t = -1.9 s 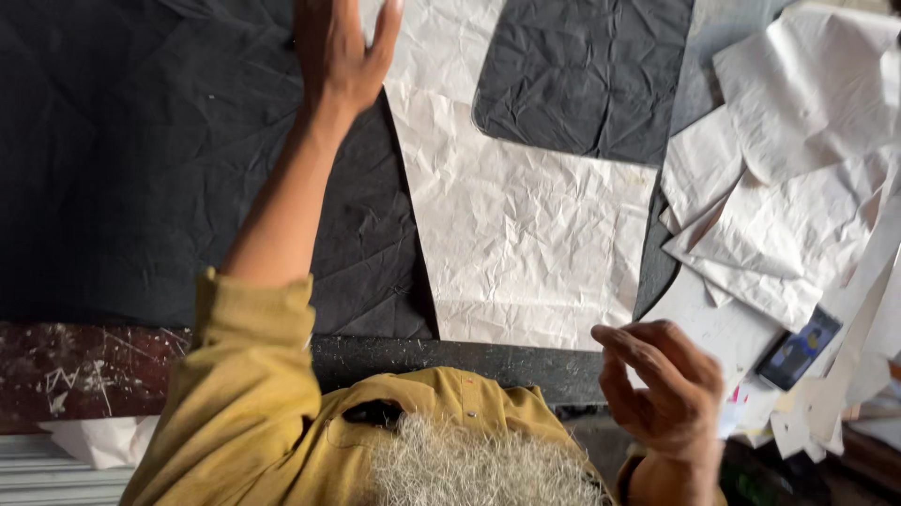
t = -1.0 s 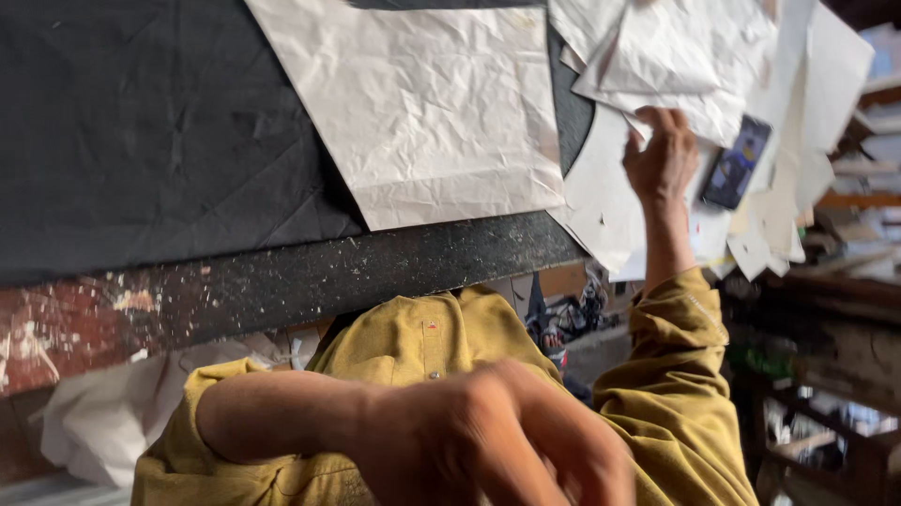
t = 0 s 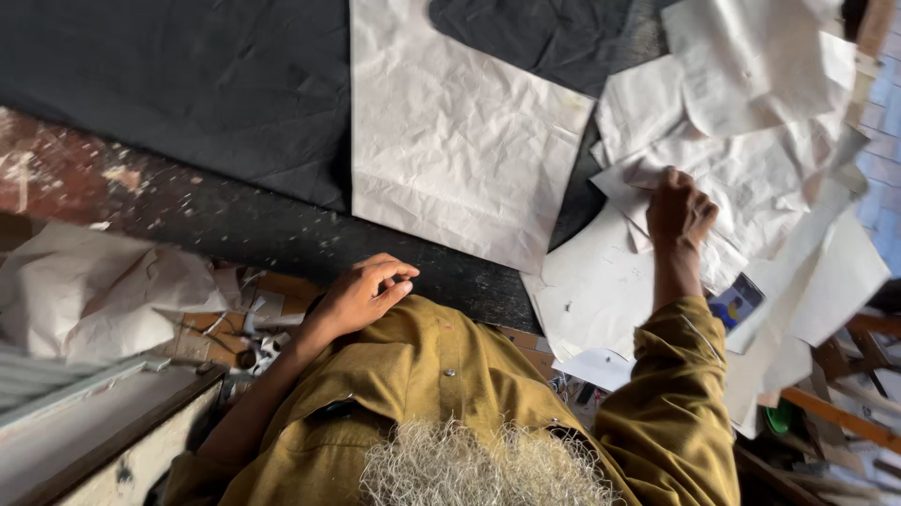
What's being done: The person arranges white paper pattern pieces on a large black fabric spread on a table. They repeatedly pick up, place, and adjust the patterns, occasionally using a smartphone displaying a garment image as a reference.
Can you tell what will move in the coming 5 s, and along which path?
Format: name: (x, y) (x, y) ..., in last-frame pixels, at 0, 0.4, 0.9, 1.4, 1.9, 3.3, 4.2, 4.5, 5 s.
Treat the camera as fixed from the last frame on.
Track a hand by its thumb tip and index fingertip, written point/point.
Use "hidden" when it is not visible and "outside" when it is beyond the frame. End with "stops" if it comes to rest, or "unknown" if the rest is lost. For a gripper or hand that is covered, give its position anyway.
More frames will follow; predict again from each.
white paper pattern with curved notch: (683, 186) (607, 156) (560, 209) (548, 208) (551, 182) (303, 136) (280, 95) stops
small tapered white paper pattern: (760, 176) (760, 176) (760, 176) (760, 176) (760, 176) (760, 176) (760, 176) (744, 188) (541, 240)
left hand: (407, 289)/(410, 275) (468, 231)/(473, 228) (495, 243)/(506, 230) (466, 242)/(463, 220) (467, 223)/(459, 216) (328, 221)/(331, 235) (323, 247)/(333, 258) (353, 269)/(357, 271) (454, 268)/(459, 244)
right hand: (661, 193)/(666, 173) (557, 226)/(552, 214) (535, 310)/(499, 315) (525, 301)/(525, 295) (522, 274)/(532, 245) (481, 283)/(483, 272) (673, 238)/(681, 204) (666, 238)/(675, 223) (563, 237)/(560, 244)

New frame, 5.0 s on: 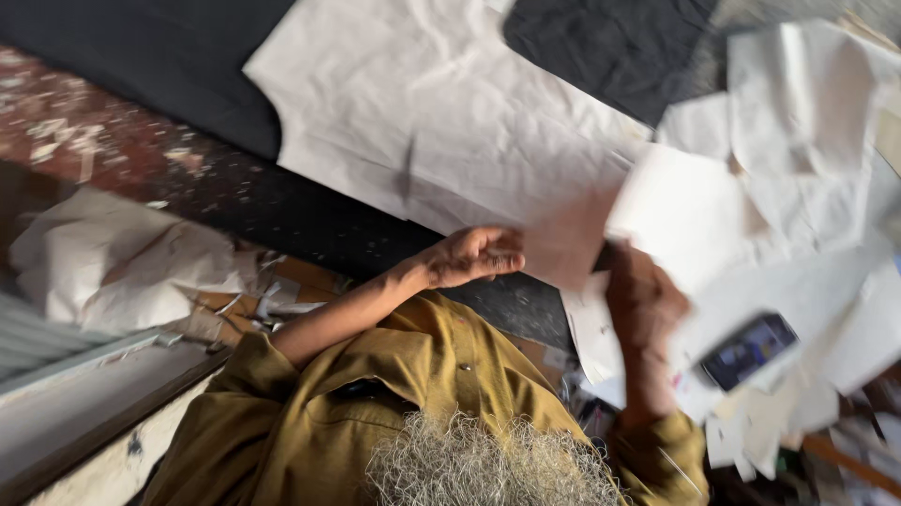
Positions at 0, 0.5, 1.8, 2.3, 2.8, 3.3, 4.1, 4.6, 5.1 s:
small tapered white paper pattern: (662, 218) (581, 176) (548, 169) stops
wide trapezoid white paper pattern: (704, 129) (704, 129) (792, 200) (625, 237) (436, 99) (331, 105) (358, 117) (345, 123) (331, 122)
curled off-white paper pattern: (802, 105) (802, 105) (826, 99) (775, 279) (630, 139) (436, 35) outside outside outside
left hand: (511, 263)/(517, 242) (488, 189)/(489, 185) (463, 257)/(458, 266) (608, 181)/(595, 166) (374, 44)/(371, 24) (250, 97)/(245, 88) (232, 111)/(224, 107) (226, 114)/(213, 117) (221, 117)/(212, 111)
right hand: (625, 252)/(620, 259) (627, 301)/(633, 292) (782, 222)/(776, 233) (574, 242)/(572, 256) (508, 297)/(509, 290) (529, 213)/(534, 200) (551, 0)/outside outside (603, 100)/(622, 80)

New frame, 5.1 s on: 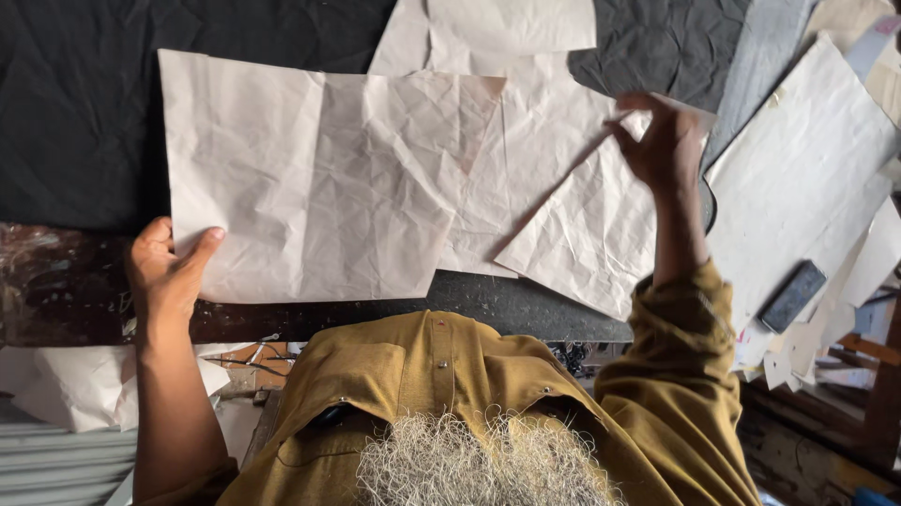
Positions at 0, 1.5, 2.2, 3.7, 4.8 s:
small tapered white paper pattern: (598, 225) (623, 216) (513, 195) (561, 208) (547, 213)
wide trapezoid white paper pattern: (317, 183) (324, 180) (309, 179) (318, 183) (470, 315)
left hand: (219, 230)/(207, 226) (225, 260)/(212, 243) (218, 256)/(200, 235) (219, 273)/(202, 252) (392, 351)/(397, 337)
right hand: (607, 125)/(623, 103) (619, 313)/(614, 314) (541, 297)/(537, 290) (577, 308)/(574, 300) (609, 263)/(599, 254)

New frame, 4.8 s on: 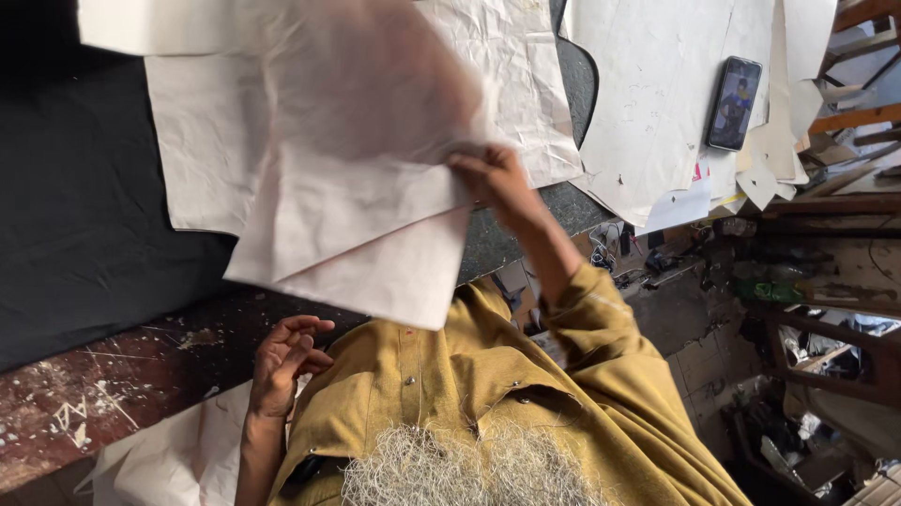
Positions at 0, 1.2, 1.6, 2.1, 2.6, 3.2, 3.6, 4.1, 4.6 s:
white paper pattern with curved notch: (208, 141) (208, 141) (208, 141) (118, 181) (126, 174) (123, 165) (132, 168) (132, 168) (142, 162)
small tapered white paper pattern: (373, 141) outside stops
wide trapezoid white paper pattern: (373, 274) (558, 85) stops
large L-shaped white paper pattern: (514, 91) (339, 121) (355, 118) (344, 119) (354, 107) (354, 92) stops
left hand: (305, 342)/(310, 327) (359, 209)/(330, 159) (371, 210)/(336, 165) (367, 209)/(331, 163) (329, 147)/(275, 99) (278, 70)/(213, 9) (282, 71)/(217, 14) (274, 70)/(210, 14) (283, 193)/(228, 158)
right hand: (457, 158)/(447, 154) (641, 99)/(690, 68) (490, 216)/(490, 191) (491, 206)/(490, 191) (494, 202)/(493, 187) (499, 192)/(498, 177) (499, 190)/(496, 175) (500, 188)/(499, 171) (494, 184)/(495, 170)

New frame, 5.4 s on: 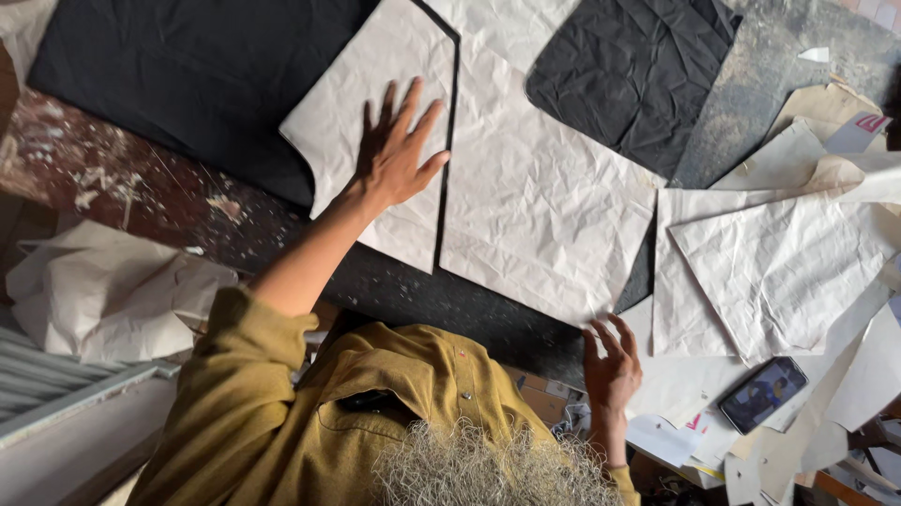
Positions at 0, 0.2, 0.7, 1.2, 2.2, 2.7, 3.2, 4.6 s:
white paper pattern with curved notch: (373, 134) (378, 154) stops
left hand: (442, 157)/(434, 103) (468, 107)/(471, 52) (497, 86)/(501, 31) (492, 82)/(491, 31) (491, 74)/(493, 17) (485, 73)/(487, 19) (490, 95)/(496, 41) (505, 192)/(531, 141)
right hand: (585, 331)/(593, 322) (591, 341)/(607, 327) (493, 350)/(486, 337) (477, 18)/(470, 1) outside outside unknown

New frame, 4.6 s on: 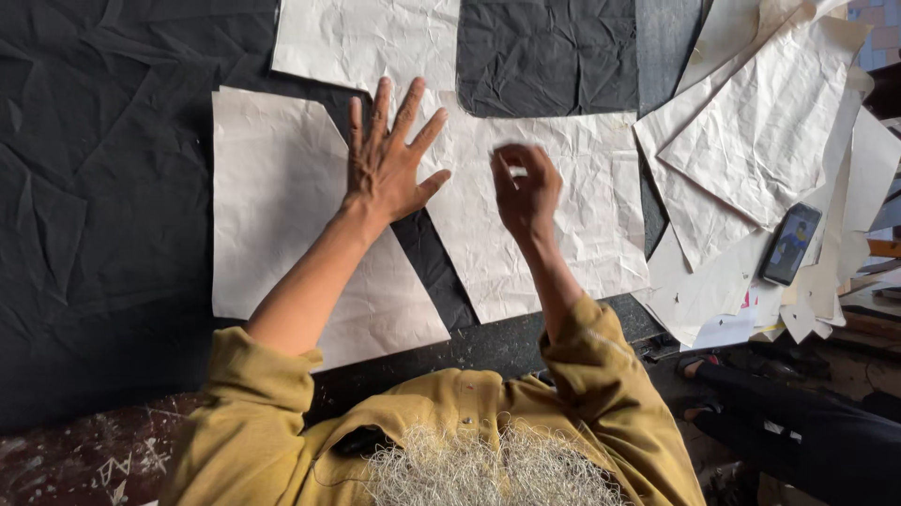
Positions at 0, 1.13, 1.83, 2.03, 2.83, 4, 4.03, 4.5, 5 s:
left hand: (445, 179)/(440, 116) (451, 160)/(446, 92) (465, 248)/(470, 202) (447, 254)/(449, 206) (478, 241)/(468, 178) (478, 246)/(468, 181) (477, 245)/(467, 180) (448, 231)/(453, 178) (451, 229)/(456, 173)
right hand: (498, 160)/(502, 156) (507, 76)/(513, 67) (481, 279)/(484, 271) (497, 270)/(500, 261) (607, 259)/(611, 255) (605, 261)/(607, 257) (599, 259)/(600, 254) (450, 266)/(449, 257) (470, 301)/(470, 295)

